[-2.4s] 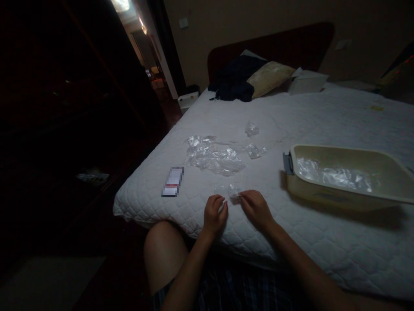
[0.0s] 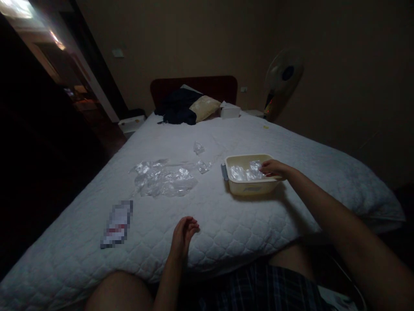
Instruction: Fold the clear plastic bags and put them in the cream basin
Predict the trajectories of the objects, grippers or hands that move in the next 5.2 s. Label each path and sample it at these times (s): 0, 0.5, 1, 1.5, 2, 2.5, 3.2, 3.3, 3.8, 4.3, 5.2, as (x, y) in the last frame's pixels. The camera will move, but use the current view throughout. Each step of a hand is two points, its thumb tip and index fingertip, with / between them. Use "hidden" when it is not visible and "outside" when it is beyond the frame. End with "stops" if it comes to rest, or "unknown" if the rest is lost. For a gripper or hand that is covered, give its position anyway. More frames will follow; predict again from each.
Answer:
crinkled clear plastic bag: hidden hidden hidden hidden (185, 187) (197, 190) (196, 196) (197, 197) (199, 201) (192, 201) (194, 219)
left hand: (187, 219)/(191, 219) (187, 219)/(191, 219) (188, 218)/(191, 219) (186, 218)/(191, 220) (185, 218)/(192, 220) (188, 216)/(190, 216) (187, 208)/(186, 208) (188, 210)/(186, 208) (190, 209)/(191, 207) (178, 207)/(184, 206) (185, 208)/(189, 206)

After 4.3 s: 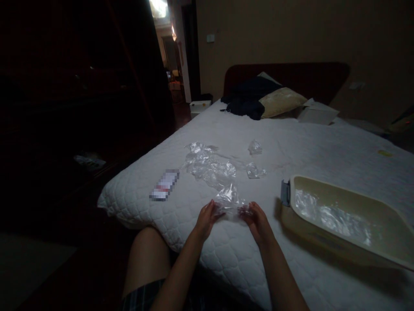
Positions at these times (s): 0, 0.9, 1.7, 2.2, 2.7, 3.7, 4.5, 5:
crinkled clear plastic bag: (230, 203) (226, 224) (223, 228) (221, 230) (227, 232) (237, 236) (231, 233) (235, 232)
left hand: (214, 201)/(220, 203) (221, 206)/(225, 206) (222, 211)/(227, 209) (220, 209)/(221, 206) unknown
right hand: (249, 205)/(250, 208) (243, 216)/(240, 213) (239, 215)/(238, 215) (238, 215)/(238, 215) (277, 260)/(259, 242) (251, 206)/(252, 210) (249, 207)/(250, 211) (248, 204)/(246, 202)

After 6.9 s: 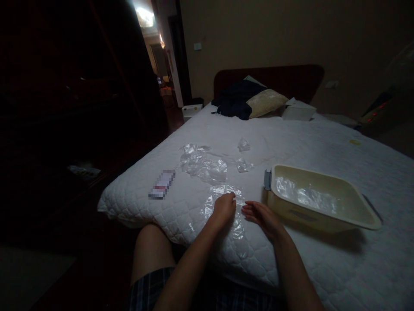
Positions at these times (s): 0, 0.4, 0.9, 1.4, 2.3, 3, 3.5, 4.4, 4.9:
left hand: (234, 201)/(235, 198) (237, 208)/(238, 207) (204, 207)/(208, 204) (186, 210)/(188, 210) (200, 210)/(208, 207) (207, 207)/(206, 207) (207, 208)/(206, 208) (207, 208)/(206, 209) (208, 207)/(207, 204)
right hand: (253, 203)/(248, 204) (252, 204)/(247, 206) (252, 206)/(249, 205) (194, 233)/(196, 229) (210, 213)/(211, 216) (220, 210)/(221, 209) (219, 217)/(217, 214) (209, 257)/(207, 255) (230, 219)/(228, 217)

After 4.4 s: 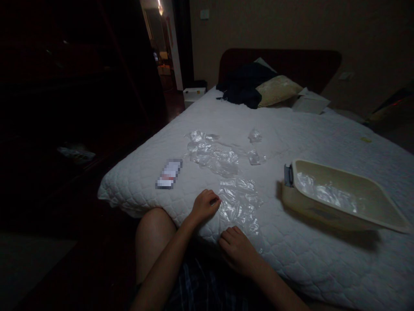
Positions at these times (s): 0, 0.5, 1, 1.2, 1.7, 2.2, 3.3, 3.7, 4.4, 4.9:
left hand: (220, 201)/(219, 202) (221, 200)/(219, 197) (219, 184)/(218, 186) (223, 184)/(221, 187) (224, 189)/(222, 186) (223, 189)/(222, 185) (217, 188)/(221, 189) (222, 191)/(222, 187) (219, 192)/(220, 190) (217, 195)/(219, 191)
right hand: (223, 250)/(222, 249) (248, 215)/(245, 213) (259, 188)/(257, 191) (258, 189)/(256, 191) (257, 188)/(256, 189) (253, 192)/(252, 192) (258, 195)/(255, 196) (259, 194)/(255, 196) (260, 193)/(258, 196) (254, 195)/(255, 195)

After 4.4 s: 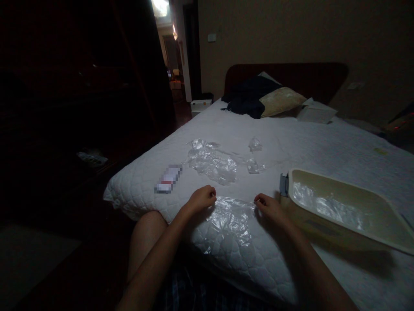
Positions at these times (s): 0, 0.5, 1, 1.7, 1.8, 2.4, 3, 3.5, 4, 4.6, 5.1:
left hand: (213, 198)/(216, 197) (212, 202)/(214, 198) (217, 202)/(217, 195) (218, 199)/(216, 198) (219, 201)/(217, 199) (218, 200)/(216, 198) (217, 203)/(215, 201) (215, 202)/(214, 198) (213, 204)/(214, 202) (215, 207)/(217, 209) (214, 211)/(217, 211)
right hand: (256, 202)/(255, 205) (250, 204)/(252, 204) (249, 200)/(251, 194) (254, 206)/(261, 208) (254, 209)/(260, 209) (255, 205)/(258, 206) (250, 210)/(253, 207) (249, 207)/(250, 207) (254, 216)/(250, 216) unknown

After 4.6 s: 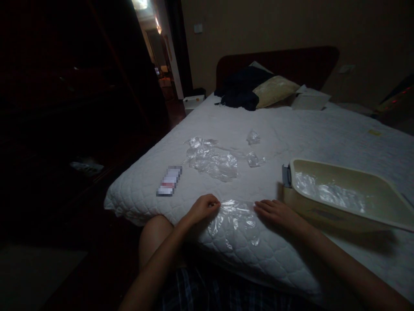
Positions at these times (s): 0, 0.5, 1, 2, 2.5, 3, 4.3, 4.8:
crinkled clear plastic bag: (235, 220) (230, 220) (237, 220) (233, 211) (231, 207) (232, 204) stops
left hand: (220, 205)/(222, 207) (220, 209)/(223, 209) (220, 208)/(218, 208) (220, 201)/(215, 198) (218, 198)/(212, 197) (218, 197)/(213, 196) (220, 197)/(215, 197) (220, 199)/(216, 199)

